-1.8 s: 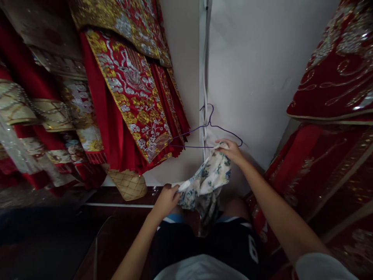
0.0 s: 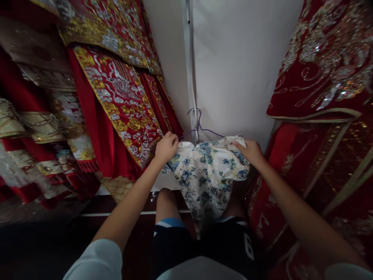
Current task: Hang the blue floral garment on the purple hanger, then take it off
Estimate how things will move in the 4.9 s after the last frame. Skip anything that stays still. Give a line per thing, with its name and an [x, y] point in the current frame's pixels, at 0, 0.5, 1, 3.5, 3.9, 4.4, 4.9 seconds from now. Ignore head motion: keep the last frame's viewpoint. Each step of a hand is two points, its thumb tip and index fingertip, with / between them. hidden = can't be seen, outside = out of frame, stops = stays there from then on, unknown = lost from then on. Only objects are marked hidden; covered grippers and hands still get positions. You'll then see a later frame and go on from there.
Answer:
blue floral garment: [205, 175] [207, 178] [205, 175] [192, 173] [191, 174] [195, 172] [191, 172]
purple wire hanger: [201, 134] [199, 135] [202, 134] [192, 135] stops
left hand: [177, 140]/[178, 142] [172, 145]/[176, 141] [165, 153]/[163, 146] [191, 190]/[193, 186] [189, 188]/[187, 184] [200, 192]/[202, 194] [196, 196]/[198, 198]

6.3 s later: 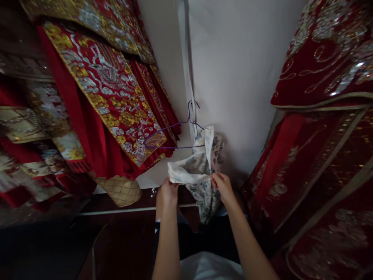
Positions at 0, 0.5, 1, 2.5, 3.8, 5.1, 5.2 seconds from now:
blue floral garment: [201, 173] [200, 212] [199, 193] [196, 181] [200, 178] [200, 172] [200, 173]
purple wire hanger: [188, 131] [188, 131] [188, 131] [200, 131] [194, 130] [193, 128] [193, 127]
left hand: [171, 175]/[172, 177] [203, 178]/[205, 179] [184, 198]/[175, 205] [159, 150]/[162, 152] [175, 136]/[177, 138] [163, 154]/[155, 145] [164, 154]/[154, 144]
right hand: [211, 176]/[212, 182] [196, 202]/[191, 193] [208, 169]/[207, 166] [210, 149]/[212, 151] [222, 142]/[233, 124] [241, 139]/[230, 139] [241, 137]/[234, 138]

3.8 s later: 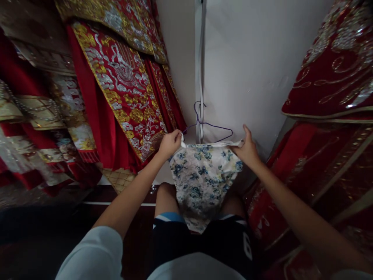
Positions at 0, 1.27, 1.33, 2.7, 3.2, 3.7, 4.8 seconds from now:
blue floral garment: [203, 179] [203, 173] [204, 173] [211, 166] [205, 166] [202, 171] [199, 169]
left hand: [181, 135]/[183, 137] [168, 152]/[162, 142] [169, 152]/[161, 142] unknown
right hand: [228, 146]/[241, 128] [247, 143]/[237, 142] [248, 141]/[241, 142] [219, 203]/[211, 182] [227, 193]/[216, 184] [220, 182]/[217, 183] [204, 186]/[204, 194]

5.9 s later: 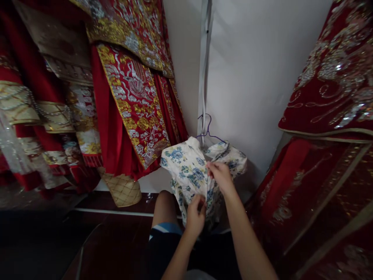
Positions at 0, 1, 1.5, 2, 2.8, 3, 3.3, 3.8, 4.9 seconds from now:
blue floral garment: [197, 175] [204, 182] [192, 176] [204, 190] [209, 221] [215, 202] [201, 186] [199, 190] [206, 186]
left hand: [206, 202]/[205, 206] [205, 147]/[207, 150] unknown
right hand: [207, 162]/[206, 169] [208, 151]/[207, 158] [197, 183]/[197, 189] [212, 189]/[213, 195] [207, 204]/[205, 205] [221, 172]/[220, 175] [214, 151]/[213, 152] [213, 160]/[212, 161] [234, 157]/[235, 150]

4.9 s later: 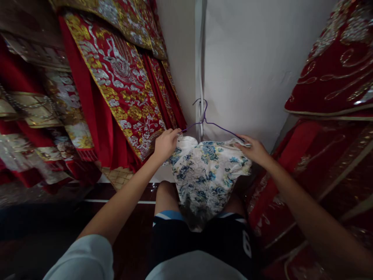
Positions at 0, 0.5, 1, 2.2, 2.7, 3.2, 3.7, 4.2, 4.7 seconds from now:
blue floral garment: [205, 175] [208, 169] [208, 173] [151, 198] [183, 181] [198, 171] [196, 173] [192, 167] [200, 169]
purple wire hanger: [205, 129] [202, 128] [210, 126] [193, 139] [200, 127] [204, 120] [202, 125] stops
left hand: [176, 136]/[181, 131] [167, 132]/[168, 132] [169, 139]/[170, 141] [175, 104]/[184, 125] unknown

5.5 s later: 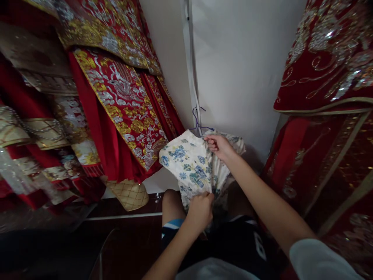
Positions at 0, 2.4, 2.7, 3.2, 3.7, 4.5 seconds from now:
blue floral garment: [198, 170] [211, 212] [217, 201] [196, 182] [202, 177] [207, 175]
purple wire hanger: [199, 128] [199, 128] [199, 128] [199, 128] [211, 134] [205, 131]
left hand: [207, 204]/[213, 204] [202, 189]/[208, 192] [196, 214]/[189, 223] [173, 176]/[174, 182] [180, 149]/[180, 156] [180, 144]/[181, 147]
right hand: [206, 138]/[206, 142] [210, 198]/[207, 194] [223, 171]/[222, 167] [210, 152]/[211, 155] [217, 155]/[218, 159] [228, 143]/[240, 130]

